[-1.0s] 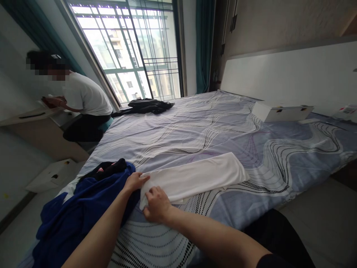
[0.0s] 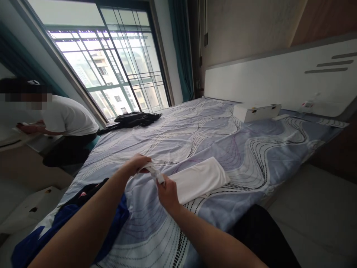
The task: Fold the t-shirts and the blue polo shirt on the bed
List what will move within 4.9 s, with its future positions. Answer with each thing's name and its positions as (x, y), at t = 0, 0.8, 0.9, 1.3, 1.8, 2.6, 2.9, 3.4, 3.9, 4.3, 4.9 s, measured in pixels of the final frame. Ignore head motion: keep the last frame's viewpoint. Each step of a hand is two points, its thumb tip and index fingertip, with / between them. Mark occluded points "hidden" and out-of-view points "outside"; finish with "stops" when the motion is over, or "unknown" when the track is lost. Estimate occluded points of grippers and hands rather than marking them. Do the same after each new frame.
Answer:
folded white t-shirt: (190, 180) (202, 177) (198, 178) (186, 188) (180, 191) (180, 191) (183, 190) (186, 184) (219, 161) (220, 166) (222, 164)
left hand: (152, 161)/(151, 163) (182, 175)/(180, 177) (174, 175)/(174, 176) (167, 189)/(164, 180) (157, 197)/(153, 189) (160, 196)/(154, 189) (160, 195)/(156, 198) (167, 175)/(166, 175) (209, 142)/(209, 141) (222, 153)/(223, 148) (212, 144)/(210, 146)
right hand: (159, 179)/(154, 179) (222, 170)/(223, 166) (218, 173)/(219, 168) (181, 185)/(177, 173) (195, 171)/(196, 164) (194, 173)/(195, 165) (195, 169)/(203, 166) (205, 174)/(207, 170) (231, 170)/(231, 171) (227, 156)/(232, 151) (238, 162)/(240, 161)

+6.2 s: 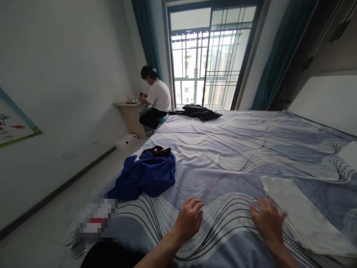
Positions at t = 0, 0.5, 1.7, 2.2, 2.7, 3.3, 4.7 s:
blue polo shirt: (145, 176) (141, 177) (153, 184) (159, 190) (182, 196) (211, 205) (214, 211)
left hand: (200, 211)/(206, 205) (144, 183)/(146, 177) (157, 182)/(154, 175) (176, 182)/(176, 185) (158, 174)/(156, 167) (211, 199)/(212, 189) (199, 237)/(201, 226)
right hand: (254, 205)/(253, 200) (158, 179)/(157, 177) (184, 178)/(182, 178) (178, 180)/(179, 183) unknown

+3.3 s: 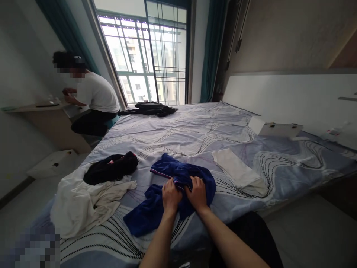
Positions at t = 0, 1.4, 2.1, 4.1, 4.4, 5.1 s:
blue polo shirt: (177, 190) (178, 194) (168, 204) (174, 198) (179, 242) (174, 221)
left hand: (178, 186)/(178, 176) (169, 222)/(171, 212) (135, 210)/(135, 200) (115, 181)/(122, 176) unknown
right hand: (185, 184)/(188, 176) (199, 182)/(197, 186) (192, 200)/(192, 182) (246, 208)/(228, 183) (239, 212)/(241, 214) (200, 201)/(200, 201)

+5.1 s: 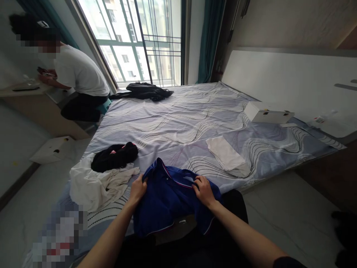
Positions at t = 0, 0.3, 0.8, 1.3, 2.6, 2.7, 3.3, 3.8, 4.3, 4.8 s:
blue polo shirt: (173, 199) (174, 195) (173, 190) (175, 166) (178, 169) (178, 173) (182, 183) (182, 177) (180, 173) (180, 173)
left hand: (147, 179)/(147, 179) (145, 174)/(144, 175) (151, 170)/(152, 171) (164, 144)/(163, 136) (155, 190)/(154, 190) (155, 198)/(156, 200) (157, 204)/(154, 201) (163, 179)/(160, 173) (175, 197)/(179, 185) (176, 174)/(177, 170)
right hand: (194, 184)/(194, 185) (206, 151)/(206, 153) (193, 160)/(194, 160) (177, 140)/(176, 134) (211, 172)/(209, 174) unknown

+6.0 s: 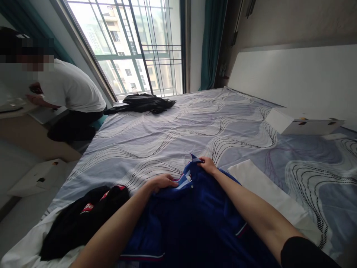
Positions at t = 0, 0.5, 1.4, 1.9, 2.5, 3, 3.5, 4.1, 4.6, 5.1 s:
blue polo shirt: (192, 220) (185, 208) (181, 203) (192, 208) (192, 211) (192, 211) (192, 209) (188, 211) (186, 216) (188, 221)
black t-shirt with red print: (84, 220) (84, 220) (84, 220) (84, 220) (79, 218) (36, 198) (57, 199) stops
crumpled white t-shirt: (28, 249) (28, 249) (28, 249) (28, 249) outside (36, 262) (41, 245) stops
left hand: (178, 184)/(173, 184) (164, 162)/(156, 165) (168, 173)/(166, 164) (138, 202)/(137, 206) (120, 222)/(100, 206) (41, 218)/(35, 205) unknown
right hand: (198, 164)/(196, 160) (192, 156)/(195, 156) (174, 171)/(175, 161) (219, 168)/(221, 167) (205, 163)/(207, 155) (203, 168)/(205, 160) (210, 162)/(213, 155) (215, 157)/(220, 149) (206, 183)/(207, 172) (227, 235)/(226, 214)

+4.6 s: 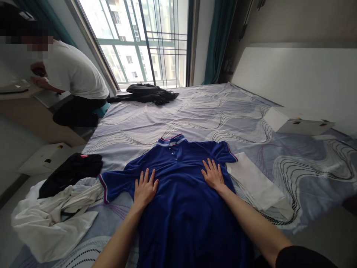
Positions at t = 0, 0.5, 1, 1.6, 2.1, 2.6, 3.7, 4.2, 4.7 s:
blue polo shirt: (183, 197) (184, 201) (183, 202) (181, 197) (181, 197) (180, 184) (175, 181) (179, 175) (176, 175)
left hand: (157, 180)/(154, 170) (162, 228)/(155, 212) outside (176, 244)/(172, 221) (136, 180)/(135, 178) (146, 145)/(146, 149) unknown
right hand: (203, 169)/(204, 160) (217, 209)/(218, 194) (264, 239)/(261, 235) (202, 239)/(199, 215) (215, 166)/(213, 162) (186, 139)/(187, 139) (219, 147)/(227, 148) (206, 141)/(209, 133) (220, 145)/(230, 143)

